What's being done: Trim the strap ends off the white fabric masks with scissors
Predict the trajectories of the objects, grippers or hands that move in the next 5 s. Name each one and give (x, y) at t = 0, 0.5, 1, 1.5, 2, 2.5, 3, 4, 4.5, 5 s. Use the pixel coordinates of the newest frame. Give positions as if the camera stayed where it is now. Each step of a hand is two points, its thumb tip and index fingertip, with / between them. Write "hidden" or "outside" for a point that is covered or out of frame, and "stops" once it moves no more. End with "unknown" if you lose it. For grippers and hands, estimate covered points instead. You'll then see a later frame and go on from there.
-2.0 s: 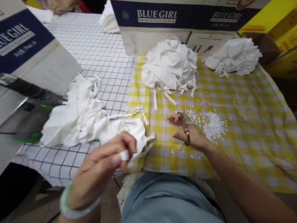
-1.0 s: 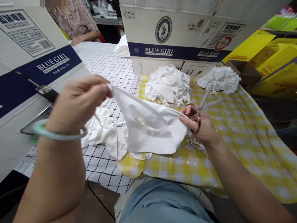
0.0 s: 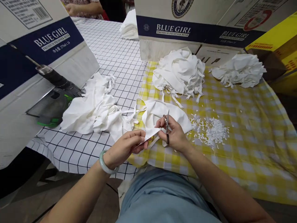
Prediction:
metal scissors: (167, 126) (169, 130) (184, 141) (184, 143) (184, 143) (205, 151) (210, 139) (149, 103) (195, 147) (118, 113)
white fabric mask: (165, 118) (169, 119) (165, 121) (165, 120) (165, 120) (164, 125) (184, 61) stops
left hand: (147, 136)/(146, 143) (161, 122)/(166, 130) (176, 133)/(178, 141) (178, 135)/(183, 141) (180, 135)/(185, 142) (210, 140)/(211, 150) (163, 119)/(158, 115) (138, 109)/(138, 109) (139, 115)/(145, 118) (94, 97)/(96, 94)
right hand: (159, 133)/(162, 127) (155, 139)/(161, 135) (175, 151)/(190, 148) (175, 152)/(192, 151) (177, 148)/(192, 152) (198, 150)/(211, 163) (195, 141)/(204, 129) (153, 108)/(152, 104) (186, 150)/(191, 148) (121, 121)/(121, 114)

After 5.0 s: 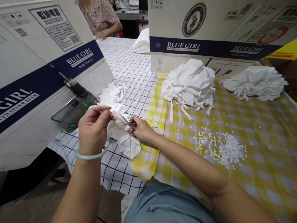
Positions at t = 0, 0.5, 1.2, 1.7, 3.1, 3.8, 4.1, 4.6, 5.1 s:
metal scissors: (129, 123) (167, 119) (183, 142) (166, 132) (185, 152) (182, 163) (196, 161) (193, 159) (194, 159)
white fabric mask: (128, 138) (128, 130) (141, 131) (142, 131) (160, 149) (165, 144) (162, 142) (166, 142) (167, 142)
left hand: (110, 110)/(111, 107) (129, 131)/(129, 137) (150, 156)/(148, 159) (156, 142)/(152, 149) (162, 168)/(165, 174) (175, 145)/(184, 152) (182, 147)/(188, 154) (188, 150)/(191, 160) (189, 151)/(194, 160)
right hand: (130, 131)/(131, 125) (161, 123)/(165, 119) (174, 147)/(179, 143) (160, 137)/(160, 131) (176, 150)/(174, 145) (173, 157)/(175, 155) (184, 169)/(189, 159) (184, 169)/(200, 168) (184, 168)/(199, 169)

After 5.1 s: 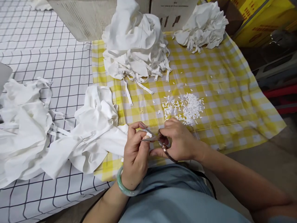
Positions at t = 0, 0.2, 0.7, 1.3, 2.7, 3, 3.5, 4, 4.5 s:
metal scissors: (158, 139) (158, 138) (158, 138) (182, 135) (119, 126) (136, 136) (144, 137) (144, 137) (149, 135)
white fabric mask: (115, 140) (115, 140) (117, 140) (129, 138) (126, 153) (132, 153) (135, 151) (135, 150) (114, 145)
left hand: (147, 137)/(154, 143) (147, 137)/(156, 141) (148, 137)/(156, 140) (171, 126)/(175, 136) (98, 154)/(110, 151) (114, 136)/(125, 143) (127, 136)/(133, 145) (129, 138)/(137, 142) (136, 136)/(144, 141)
right hand: (149, 155)/(166, 145) (149, 153)/(165, 145) (151, 148)/(166, 144) (173, 134)/(185, 140) (99, 146)/(116, 132) (121, 150)/(131, 140) (134, 152)/(151, 143) (134, 151)/(152, 144) (142, 146)/(158, 144)

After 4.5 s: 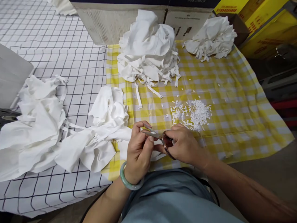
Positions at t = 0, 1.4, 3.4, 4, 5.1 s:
metal scissors: (160, 137) hidden (155, 120) (118, 139) (162, 141)
white fabric mask: (128, 144) (183, 110) (150, 38) stops
white fabric mask: (109, 108) (109, 108) (140, 138) (127, 153) (128, 133)
left hand: (151, 136)/(159, 142) (169, 158)/(171, 131) (134, 120)/(133, 123) (113, 189)/(127, 180) (142, 141)/(152, 148)

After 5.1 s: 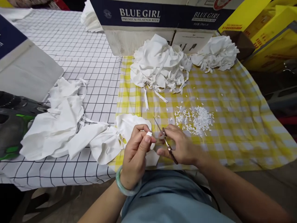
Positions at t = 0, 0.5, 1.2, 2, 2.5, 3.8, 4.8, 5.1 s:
metal scissors: (164, 138) (164, 142) (164, 142) (195, 142) (161, 133) (171, 177) (146, 117) (152, 115)
white fabric mask: (135, 130) (135, 128) (136, 127) (149, 133) (144, 142) (146, 152) (139, 149) (146, 150)
left hand: (148, 135)/(156, 142) (154, 137)/(158, 149) (157, 139)/(163, 145) (186, 133)/(187, 142) (120, 122)/(124, 120) (127, 99)/(127, 100) (138, 137)/(141, 133) (136, 137)/(144, 139)
right hand: (155, 153)/(163, 143) (157, 157)/(171, 149) (158, 156)/(173, 151) (186, 146)/(193, 151) (153, 146)/(162, 136) (168, 176)/(166, 175) (132, 124)/(138, 120) (137, 124)/(142, 119)

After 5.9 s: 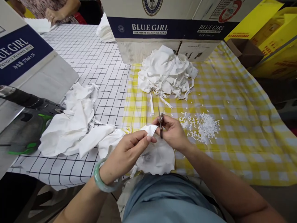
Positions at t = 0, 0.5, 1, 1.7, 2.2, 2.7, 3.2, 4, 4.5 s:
metal scissors: (161, 123) (163, 134) (168, 143) (168, 143) (180, 143) (204, 148) (189, 147) (186, 147) (186, 148)
white fabric mask: (155, 154) (158, 155) (160, 152) (154, 148) (158, 146) (171, 148) (167, 150) (169, 148) (169, 148)
left hand: (152, 136)/(156, 146) (149, 128)/(158, 135) (159, 135)/(163, 149) (161, 138)/(166, 150) (177, 136)/(181, 147) (193, 135)/(193, 148) (183, 137)/(185, 150) (183, 140)/(186, 152) (183, 140)/(188, 152)
right hand: (152, 129)/(155, 125) (152, 144)/(156, 138) (161, 158)/(173, 151) (161, 158)/(174, 153) (174, 150)/(188, 154) (191, 151)/(199, 154) (180, 157)/(193, 158) (179, 158)/(195, 160) (180, 157)/(195, 161)

